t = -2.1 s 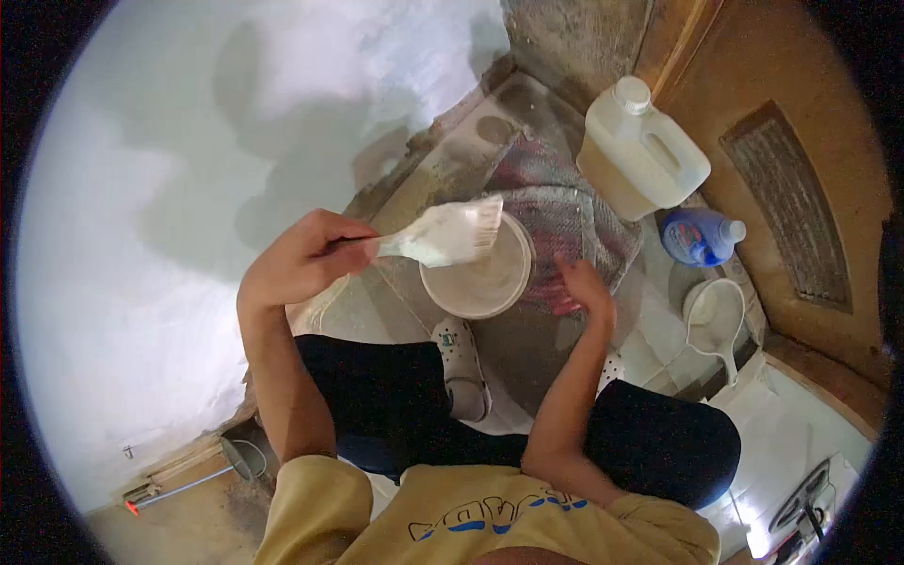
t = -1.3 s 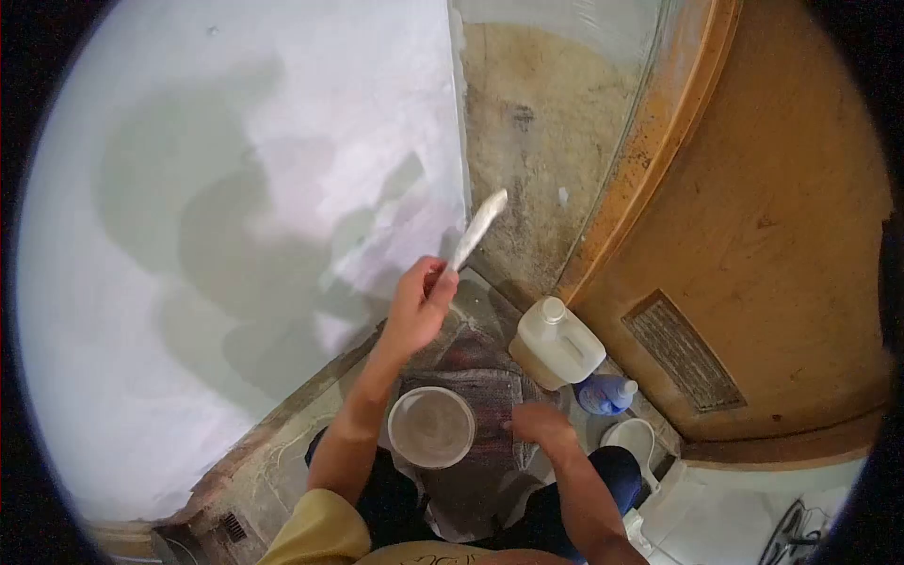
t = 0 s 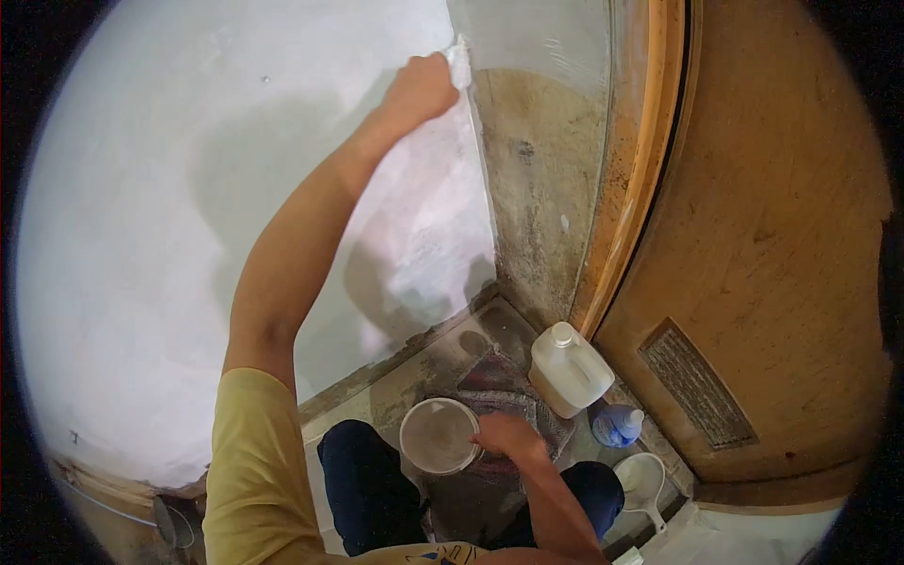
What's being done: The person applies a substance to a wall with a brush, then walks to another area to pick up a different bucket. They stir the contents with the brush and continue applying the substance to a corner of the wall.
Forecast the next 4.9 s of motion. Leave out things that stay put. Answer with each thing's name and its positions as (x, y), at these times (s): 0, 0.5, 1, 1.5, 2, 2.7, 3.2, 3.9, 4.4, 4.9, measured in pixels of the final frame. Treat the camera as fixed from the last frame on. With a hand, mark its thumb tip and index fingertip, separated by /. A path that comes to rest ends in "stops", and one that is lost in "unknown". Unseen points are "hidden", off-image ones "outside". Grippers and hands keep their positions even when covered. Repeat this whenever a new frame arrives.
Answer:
white paint brush: (455, 65) (454, 60) (596, 109) (458, 60) (578, 78) outside outside outside outside outside
left hand: (446, 77)/(431, 80) (441, 73)/(432, 72) (550, 128)/(515, 132) (445, 70)/(434, 63) (548, 82)/(514, 83) (475, 1)/(476, 39) outside outside outside outside

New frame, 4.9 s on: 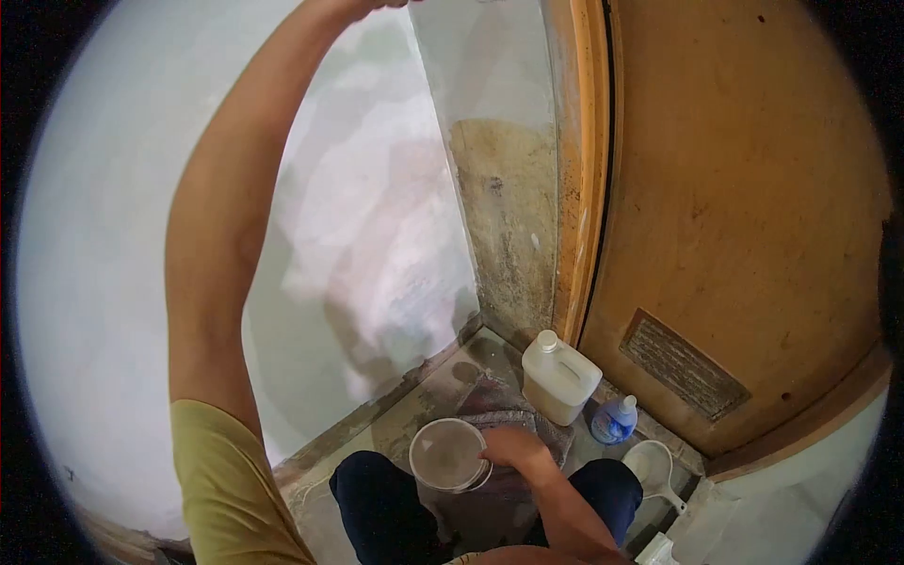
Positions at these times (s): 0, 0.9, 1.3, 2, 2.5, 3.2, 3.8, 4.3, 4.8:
white paint brush: (487, 17) (471, 43) (467, 146) (451, 444) (457, 445) (467, 446) (464, 454) (467, 458) (474, 463)
left hand: outside (442, 68)/(430, 63) (438, 170)/(423, 180) (430, 451)/(426, 448) (450, 461)/(449, 460) (461, 464)/(460, 457) (455, 471)/(459, 467) (453, 465)/(463, 460) (459, 462)/(462, 461)
right hand: (479, 450)/(489, 442) (483, 459)/(488, 450) (489, 461)/(496, 454) (527, 468)/(537, 445) (496, 477)/(509, 468) (483, 493)/(495, 458) (489, 493)/(495, 459) (491, 494)/(496, 459) (491, 487)/(493, 466)

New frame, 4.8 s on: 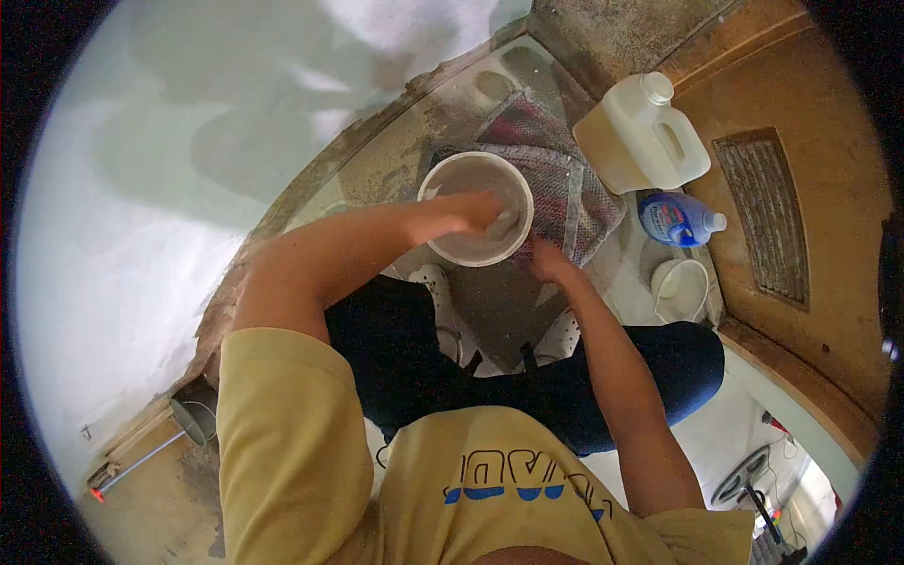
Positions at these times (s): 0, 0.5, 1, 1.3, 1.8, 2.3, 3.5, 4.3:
white paint brush: (501, 222) (489, 236) (492, 240) (488, 242) (488, 230) (417, 163) hidden hidden
left hand: (482, 219)/(485, 215) (490, 222)/(485, 221) (491, 225)/(488, 222) (485, 228)/(485, 223) (479, 212)/(477, 208) (363, 143)/(377, 140) unknown
right hand: (519, 260)/(523, 227) (517, 261)/(525, 230) (520, 259)/(526, 227) (520, 258)/(525, 224) (536, 256)/(537, 225) (614, 295)/(625, 280) (551, 233)/(550, 212) (565, 241)/(565, 220)

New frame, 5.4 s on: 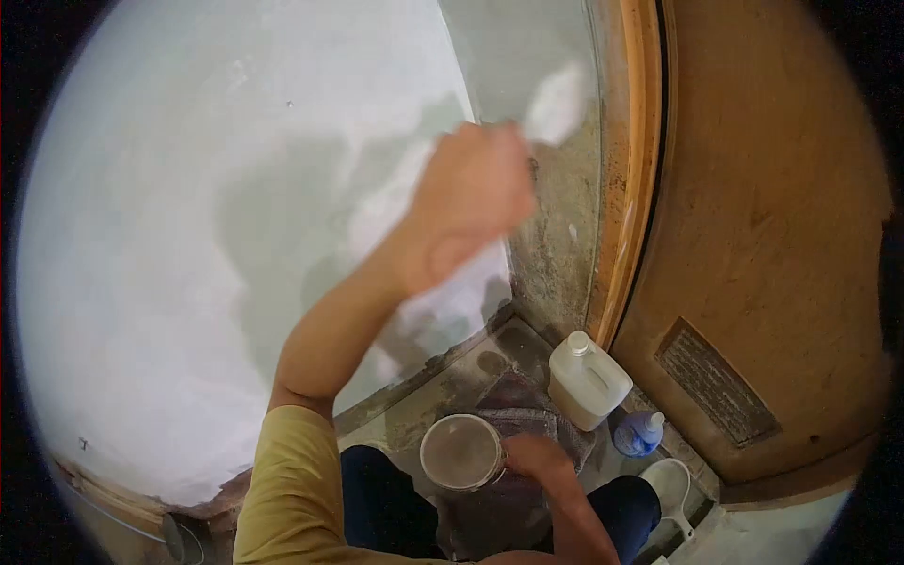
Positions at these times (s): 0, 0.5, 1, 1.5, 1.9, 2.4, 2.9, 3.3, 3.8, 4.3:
white paint brush: (548, 116) (476, 95) (457, 80) (561, 68) (565, 87) (527, 314) (509, 357) (485, 392) (465, 407) (459, 406)
left hand: (519, 150)/(505, 162) (474, 119)/(465, 112) (445, 88)/(432, 93) (527, 84)/(503, 99) (541, 124)/(525, 136) (494, 340)/(485, 337) (485, 373)/(473, 368) (462, 390)/(457, 380) (445, 400)/(433, 391) (440, 400)/(432, 391)
right hand: (504, 459)/(505, 450) (504, 459)/(507, 450) (504, 456)/(505, 449) (501, 457)/(504, 449) (501, 457)/(502, 450) (505, 468)/(508, 461) (485, 475)/(490, 467) (477, 486)/(484, 476) (536, 521)/(571, 509) (559, 506)/(587, 493)

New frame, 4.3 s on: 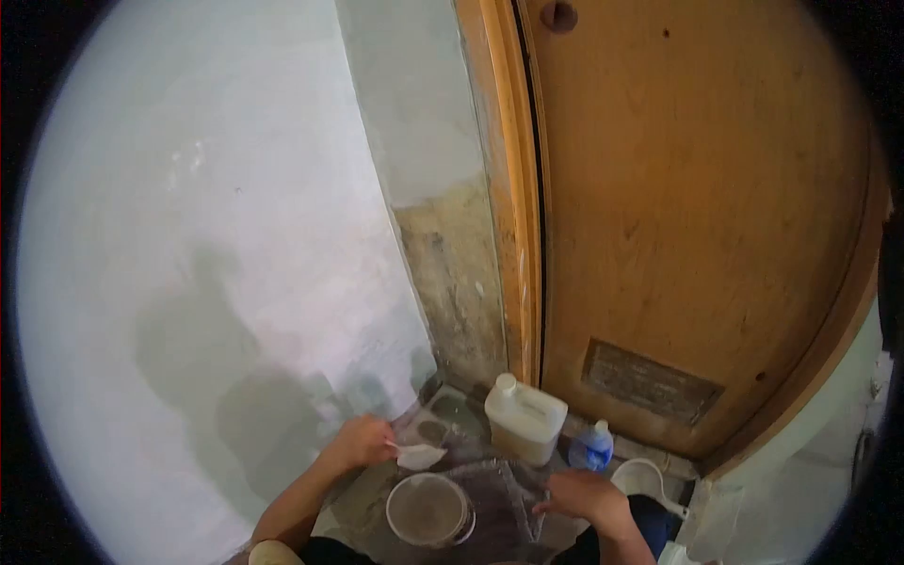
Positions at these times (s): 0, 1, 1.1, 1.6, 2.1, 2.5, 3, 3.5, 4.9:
white paint brush: (414, 455) (432, 509) (433, 513) (436, 524) (431, 528) (433, 499) (436, 494) (450, 502) (408, 499)
left hand: (395, 452)/(386, 447) (420, 503)/(422, 499) (422, 507)/(426, 504) (428, 520)/(428, 516) (430, 522)/(432, 518) (423, 508)/(421, 503) (437, 508)/(434, 509) (449, 510)/(444, 509) (396, 503)/(390, 498)
right hand: (536, 511)/(558, 494) outside/(483, 553) outside/(488, 541) (443, 546)/(450, 534) (446, 546)/(450, 537) (451, 546)/(457, 534) (460, 541)/(474, 512) (466, 538)/(471, 520) (469, 539)/(472, 513)

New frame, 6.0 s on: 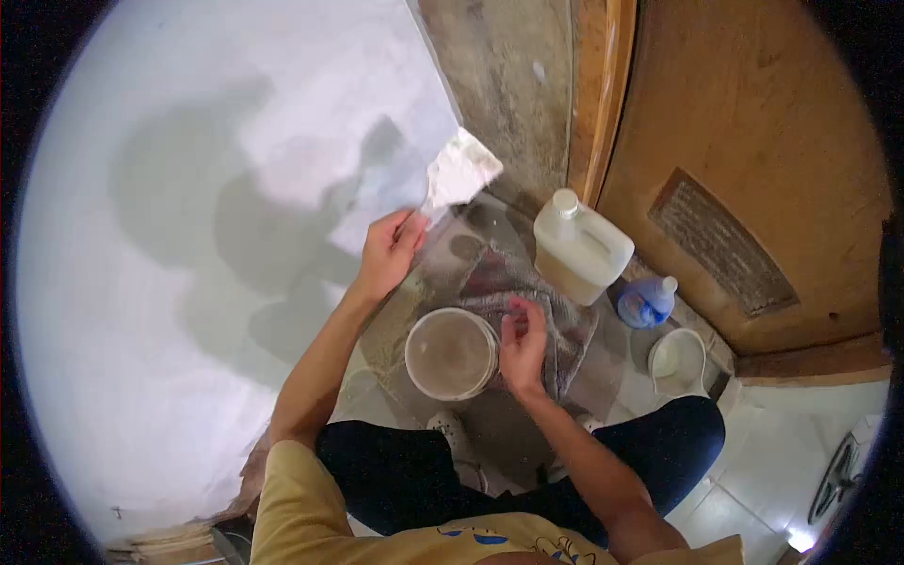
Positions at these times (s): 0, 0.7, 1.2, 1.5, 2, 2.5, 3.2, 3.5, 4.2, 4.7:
white paint brush: (453, 177) outside outside outside outside outside outside outside outside outside
left hand: (421, 216)/(428, 228) (487, 0)/outside (521, 22)/(510, 4) outside (476, 11)/outside (460, 9)/outside (413, 39)/(417, 13) outside outside outside
right hand: (508, 316)/(516, 295) (541, 291)/(559, 244) (503, 307)/(504, 267) (503, 303)/(502, 271) (496, 319)/(499, 292) (495, 331)/(498, 308) (506, 344)/(510, 320) (510, 351)/(517, 326) (516, 355)/(527, 329) (518, 353)/(522, 335)

